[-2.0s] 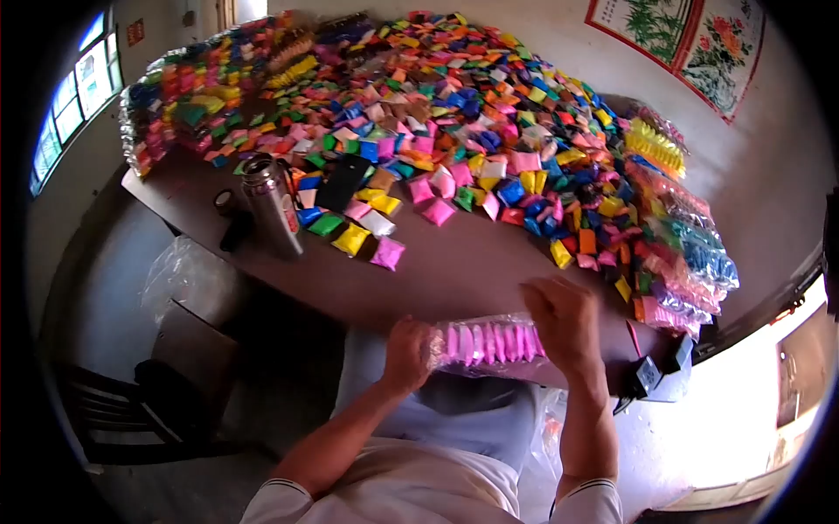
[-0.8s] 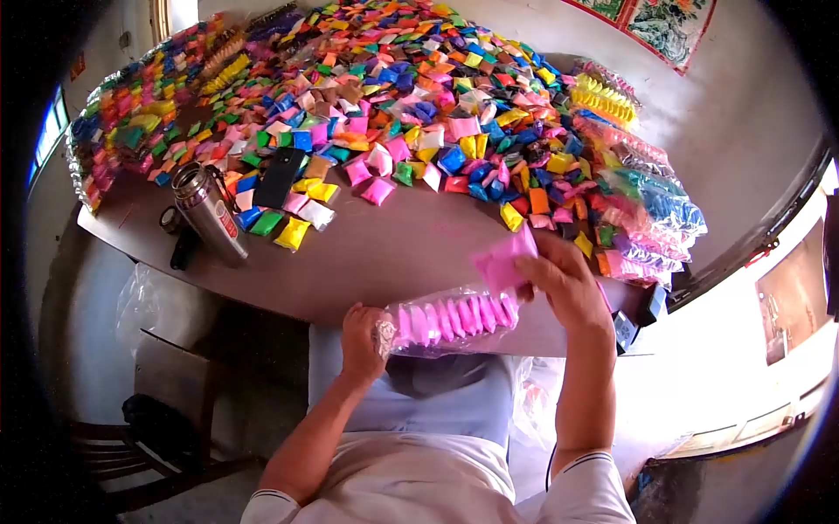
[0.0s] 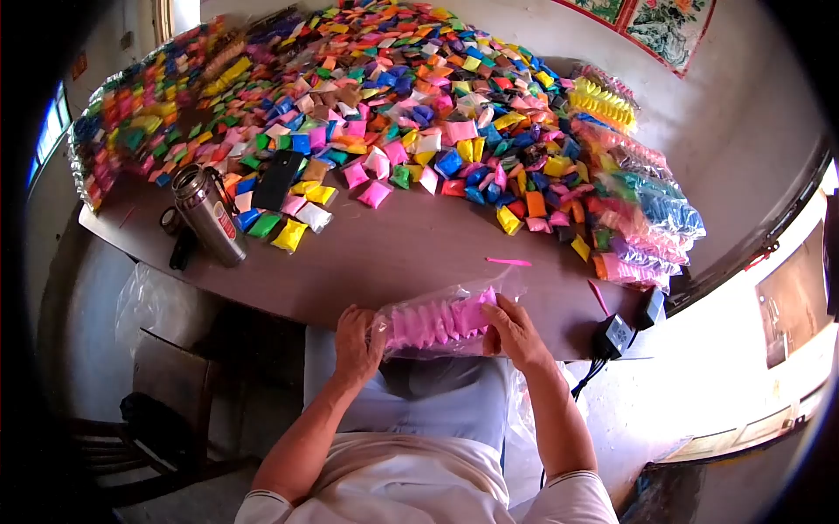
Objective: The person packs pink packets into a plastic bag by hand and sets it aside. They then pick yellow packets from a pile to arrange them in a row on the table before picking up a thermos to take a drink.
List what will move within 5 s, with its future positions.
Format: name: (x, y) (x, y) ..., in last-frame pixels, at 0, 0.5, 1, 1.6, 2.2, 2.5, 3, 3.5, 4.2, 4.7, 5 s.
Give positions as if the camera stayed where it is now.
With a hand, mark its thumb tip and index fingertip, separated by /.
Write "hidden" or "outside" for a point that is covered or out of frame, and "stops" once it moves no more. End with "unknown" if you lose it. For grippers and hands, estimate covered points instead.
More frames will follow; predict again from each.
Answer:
clear plastic bag of pink packets: (439, 322) (442, 323) (436, 324) (442, 323) (433, 315) (420, 312) (425, 294) (427, 293) (437, 293) (449, 293) (448, 295)
left hand: (383, 324)/(376, 317) (381, 325)/(377, 316) (383, 326)/(377, 318) (378, 319)/(376, 312) (364, 293)/(366, 303) (365, 290)/(366, 301) (352, 261)/(355, 279) (388, 272)/(376, 275) (409, 282)/(395, 273) (411, 287)/(404, 281) (413, 286)/(400, 286)
right hand: (489, 303)/(478, 311) (491, 303)/(492, 318) (465, 315)/(478, 313) (465, 317)/(473, 320) (490, 359)/(489, 323) (482, 322)/(475, 310) (473, 289)/(467, 285) (453, 294)/(449, 268) (430, 295)/(419, 279) (497, 256)/(489, 247) (489, 299)/(494, 277)

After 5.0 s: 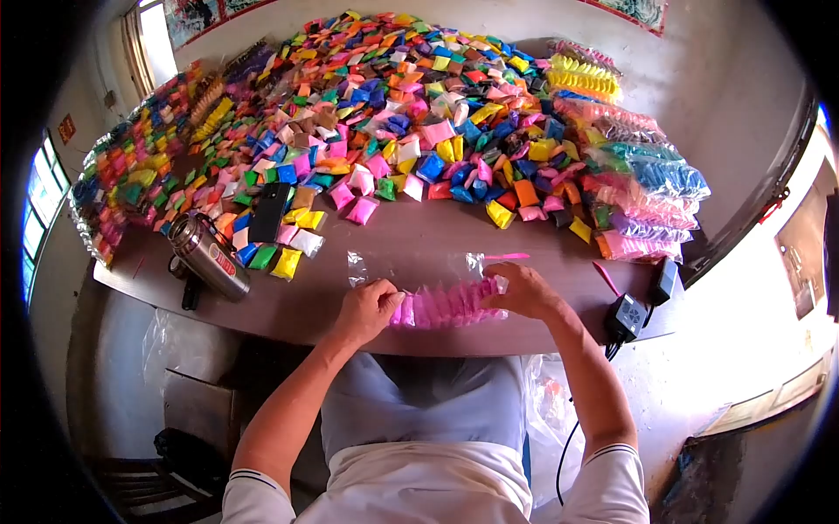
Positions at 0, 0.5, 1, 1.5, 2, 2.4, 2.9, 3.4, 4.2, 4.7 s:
clear plastic bag of pink packets: (439, 300) (437, 302) (432, 301) (420, 304) (427, 309) (442, 307) (439, 309) (430, 311) stops
left hand: (402, 296)/(391, 298) (402, 296)/(390, 298) (401, 297)/(390, 296) (397, 294)/(387, 296) (403, 288)/(393, 291) (412, 290)/(400, 291) (419, 299)/(399, 301) (410, 297)/(398, 296) (421, 293)/(413, 291) (425, 292)/(414, 294)
right hand: (482, 299)/(486, 275) (475, 282)/(475, 263) (445, 291)/(444, 278) (426, 297)/(423, 290) (412, 296)/(411, 289) (447, 272)/(446, 264) (464, 303)/(462, 293) (430, 300)/(427, 291) (443, 280)/(438, 276) (454, 313)/(447, 297)

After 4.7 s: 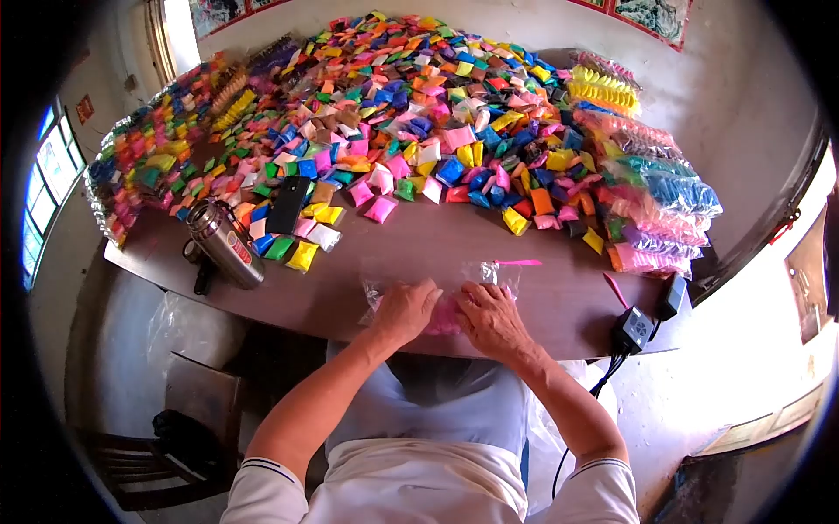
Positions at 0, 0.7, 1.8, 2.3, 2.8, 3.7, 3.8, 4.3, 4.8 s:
left hand: (438, 292)/(427, 293) (440, 294)/(436, 292) (441, 303)/(442, 297) (367, 289)/(364, 301) (374, 279)/(368, 299) (369, 317)/(365, 321) stops
right hand: (466, 314)/(460, 298) (478, 269)/(476, 254) (453, 300)/(452, 292) (450, 308)/(445, 304) (448, 311)/(447, 311) (496, 309)/(499, 304) (523, 291)/(522, 294) (529, 278)/(520, 286) (516, 280)/(514, 288)

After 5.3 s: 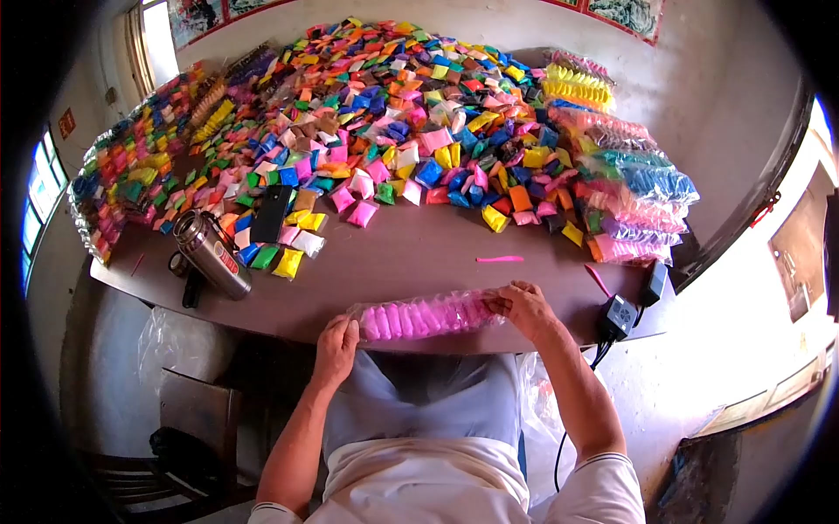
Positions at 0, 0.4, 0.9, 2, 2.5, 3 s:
clear plastic bag of pink packets: (427, 316) (425, 316) (432, 317) (428, 319) (447, 311) (460, 281)
left hand: (353, 322)/(351, 322) (354, 324)/(354, 320) (358, 327)/(355, 321) (356, 326)/(353, 319) (334, 288)/(337, 304) (345, 275)/(338, 290)
right hand: (500, 286)/(499, 289) (494, 298)/(496, 301) (500, 302)/(505, 300) (432, 337)/(429, 312) (451, 330)/(443, 303) (471, 304)/(458, 290)

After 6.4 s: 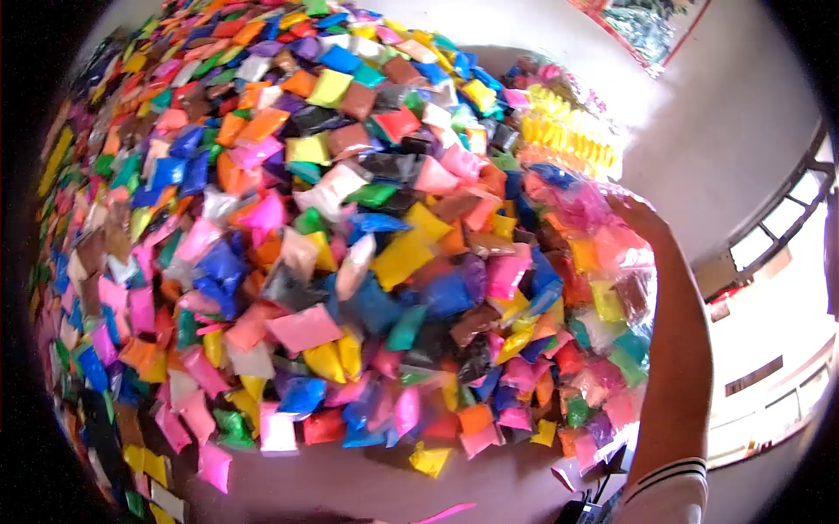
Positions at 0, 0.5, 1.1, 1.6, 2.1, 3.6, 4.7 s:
clear plastic bag of pink packets: (587, 203) (611, 205) stops
handful of mixed colored packets: hidden hidden (516, 395) (497, 359) (417, 272) (365, 318) hidden
right hand: (617, 209)/(613, 199) (398, 463)/(407, 471) (545, 438)/(570, 415) (513, 381)/(539, 356) (374, 350)/(417, 314) (543, 291)/(527, 283) (247, 413)/(251, 349)

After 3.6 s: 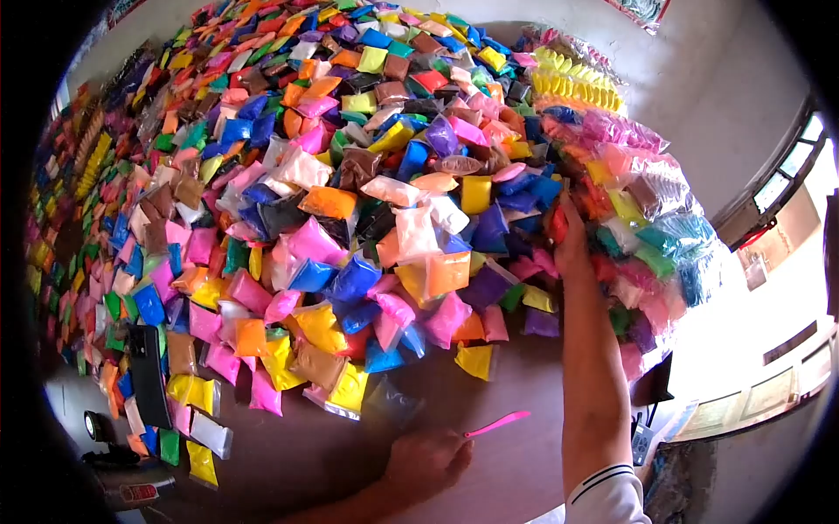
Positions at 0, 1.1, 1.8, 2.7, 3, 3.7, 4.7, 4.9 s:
brown packet: hidden hidden hidden (519, 341) (502, 376) (524, 414) (522, 428) (522, 428)
brown packet: hidden hidden (321, 439) (321, 439) (321, 439) (321, 439) (349, 473) (348, 476)
left hand: (471, 448)/(456, 451) (466, 446)/(449, 451) (469, 448)/(450, 454) (456, 450)/(442, 456) (445, 484)/(433, 485) outside outside outside
right hand: (566, 195)/(552, 193) (330, 234)/(343, 180) (514, 252)/(521, 230) (523, 336)/(520, 328) (505, 380)/(508, 369) (526, 407)/(531, 396) (393, 494)/(387, 489) (444, 460)/(445, 453)

